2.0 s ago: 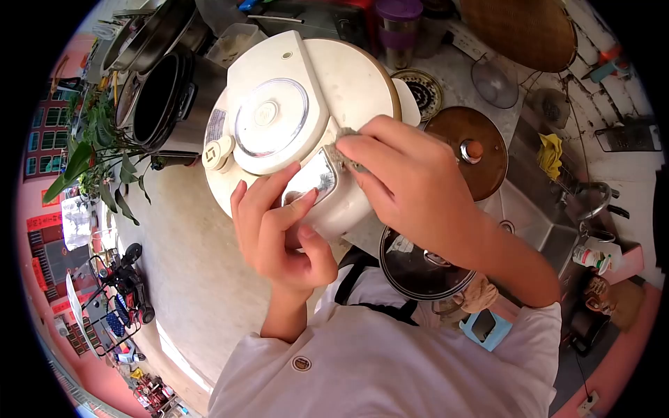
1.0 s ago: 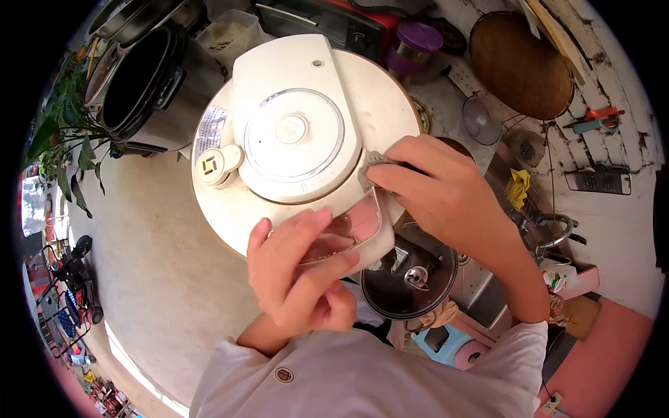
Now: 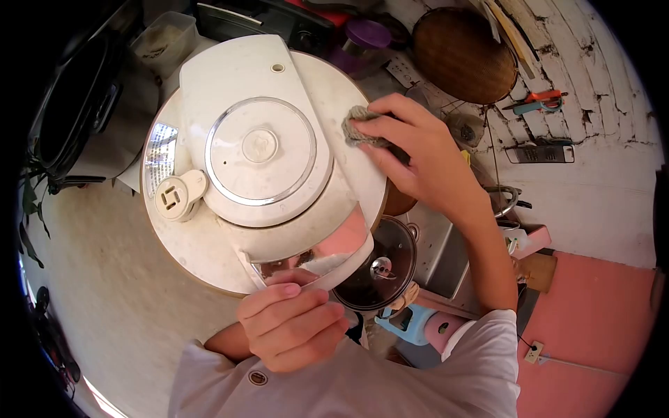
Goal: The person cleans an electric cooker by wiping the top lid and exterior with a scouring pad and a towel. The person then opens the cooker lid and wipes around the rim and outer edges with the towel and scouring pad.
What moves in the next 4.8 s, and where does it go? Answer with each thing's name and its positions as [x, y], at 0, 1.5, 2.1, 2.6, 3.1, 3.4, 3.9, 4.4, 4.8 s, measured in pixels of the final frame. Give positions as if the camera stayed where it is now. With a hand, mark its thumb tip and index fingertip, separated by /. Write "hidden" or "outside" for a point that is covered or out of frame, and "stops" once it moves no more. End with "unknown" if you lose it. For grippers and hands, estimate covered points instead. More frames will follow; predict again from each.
grey mesh scouring pad: [361, 126] [305, 56] [340, 85] [353, 108] [330, 107] [341, 133] [374, 199] [380, 214] [369, 137]
left hand: [340, 310]/[338, 323] [312, 317]/[331, 319] [322, 310]/[339, 308] [322, 313]/[338, 309] [323, 310]/[339, 308] [323, 312]/[339, 309] [325, 315]/[336, 313] [323, 317]/[339, 312] [319, 311]/[340, 313]
right hand: [371, 151]/[358, 126] [325, 68]/[305, 63] [361, 107]/[340, 88] [376, 134]/[354, 114] [356, 127]/[329, 111] [363, 153]/[341, 134] [392, 231]/[371, 205] [390, 245]/[383, 226] [383, 151]/[370, 137]

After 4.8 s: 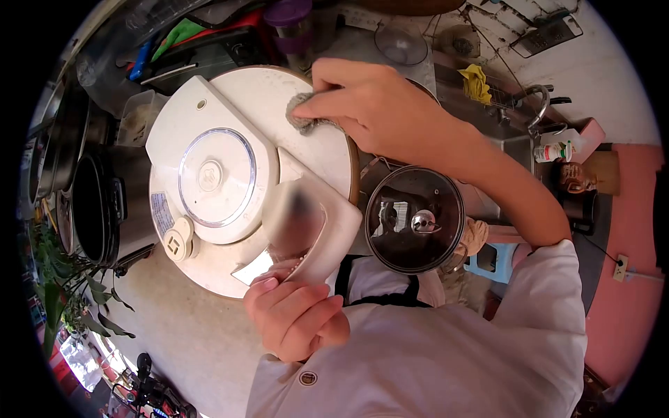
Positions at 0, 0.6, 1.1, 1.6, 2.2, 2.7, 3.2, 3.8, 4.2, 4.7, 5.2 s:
grey mesh scouring pad: [302, 113] [321, 158] [297, 110] [387, 342] [187, 351] [232, 340] [221, 282] [233, 283] [243, 286] [212, 258] [263, 306]
left hand: [322, 300]/[337, 298] [319, 299]/[334, 293] [322, 275]/[334, 281] [329, 303]/[333, 305] [190, 344]/[172, 333] [205, 328]/[193, 318] [176, 290]/[179, 285] [161, 271]/[165, 271] [164, 274]/[168, 276] unknown
right hand: [325, 116]/[302, 112] [361, 169]/[315, 160] [321, 109]/[297, 106] [407, 344]/[368, 321] [193, 377]/[178, 349] [256, 350]/[225, 344] [235, 304]/[221, 285] [240, 308]/[237, 283] [248, 312]/[246, 289] [225, 287]/[216, 264] [268, 327]/[268, 308]

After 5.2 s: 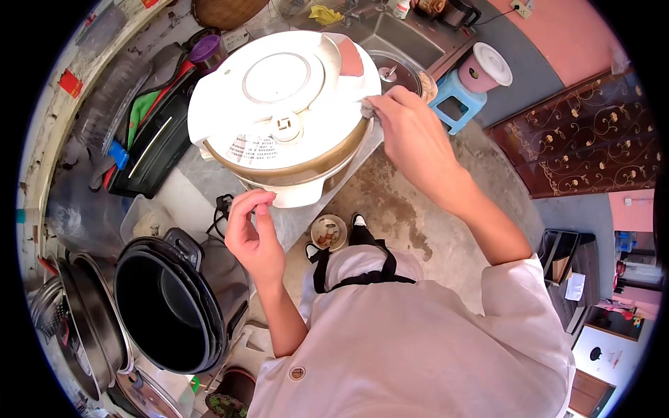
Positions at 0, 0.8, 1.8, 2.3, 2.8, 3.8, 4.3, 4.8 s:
grey mesh scouring pad: [368, 108] [312, 129] [305, 115] [282, 155] [281, 155] [285, 158] [285, 156] [275, 155]
left hand: [263, 200]/[269, 194] [274, 202]/[280, 196] [290, 187]/[290, 179] [290, 195]/[287, 181] [273, 206]/[271, 192] [251, 238]/[250, 230] [268, 235]/[269, 228] [277, 245]/[278, 238]
right hand: [385, 121]/[371, 105] [337, 142]/[315, 130] [331, 126]/[309, 117] [313, 169]/[278, 160] [315, 173]/[288, 153] [321, 176]/[284, 157] [314, 174]/[289, 155] [306, 172]/[281, 152]

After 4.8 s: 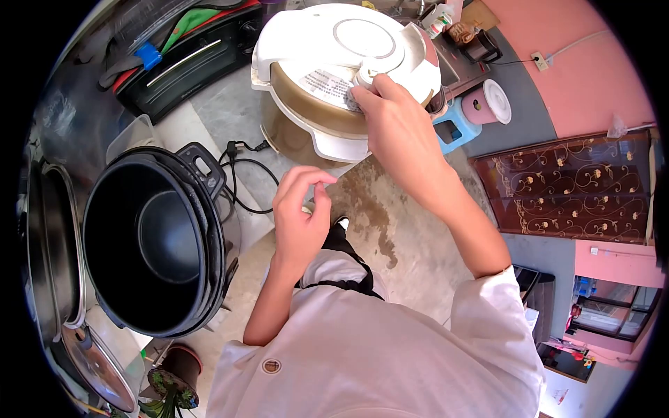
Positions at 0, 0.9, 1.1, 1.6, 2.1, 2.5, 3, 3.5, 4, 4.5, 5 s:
grey mesh scouring pad: [356, 98] [294, 67] [275, 75] [303, 65] [276, 69] [298, 73] [278, 68] [292, 65] [339, 62] [305, 62] [325, 65]
left hand: [320, 188]/[327, 180] [306, 184]/[312, 176] [297, 184]/[304, 177] [288, 201]/[295, 196] [314, 155]/[295, 111] [344, 145]/[332, 95] [347, 150]/[332, 101] [339, 150]/[332, 100] [336, 151]/[335, 98] stops
right hand: [379, 123]/[365, 97] [317, 75]/[300, 70] [304, 77]/[281, 76] [326, 66]/[308, 63] [303, 66]/[280, 65] [328, 79]/[305, 77] [303, 76]/[294, 64] [318, 76]/[306, 64] [346, 60]/[339, 57] [317, 56]/[312, 54] [325, 60]/[315, 62]

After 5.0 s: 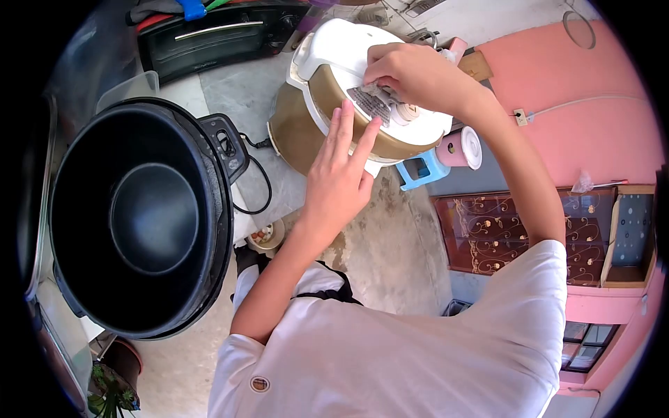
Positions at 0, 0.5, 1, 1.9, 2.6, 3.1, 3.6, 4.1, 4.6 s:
grey mesh scouring pad: [374, 85] [389, 95] [392, 98] [477, 65] [433, 142] [437, 141] [459, 60] [444, 72] [430, 83]
right hand: [377, 80]/[366, 78] [397, 87]/[387, 86] [409, 94]/[388, 89] [474, 54]/[473, 34] [435, 156]/[435, 140] [437, 151]/[439, 137] [461, 65]/[458, 56] [439, 107]/[435, 103] [442, 96]/[440, 89]

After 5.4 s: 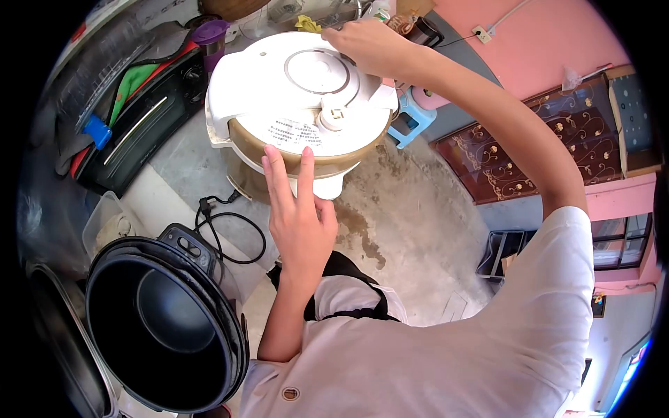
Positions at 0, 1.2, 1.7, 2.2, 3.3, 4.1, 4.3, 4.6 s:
grey mesh scouring pad: hidden [345, 53] hidden hidden [356, 37] [352, 54] hidden hidden
right hand: [348, 50]/[341, 41] [354, 52]/[349, 47] [350, 51]/[339, 37] [348, 52]/[337, 40] [356, 51]/[345, 25] [368, 56]/[358, 48] [362, 56]/[356, 50] [358, 57]/[352, 49]

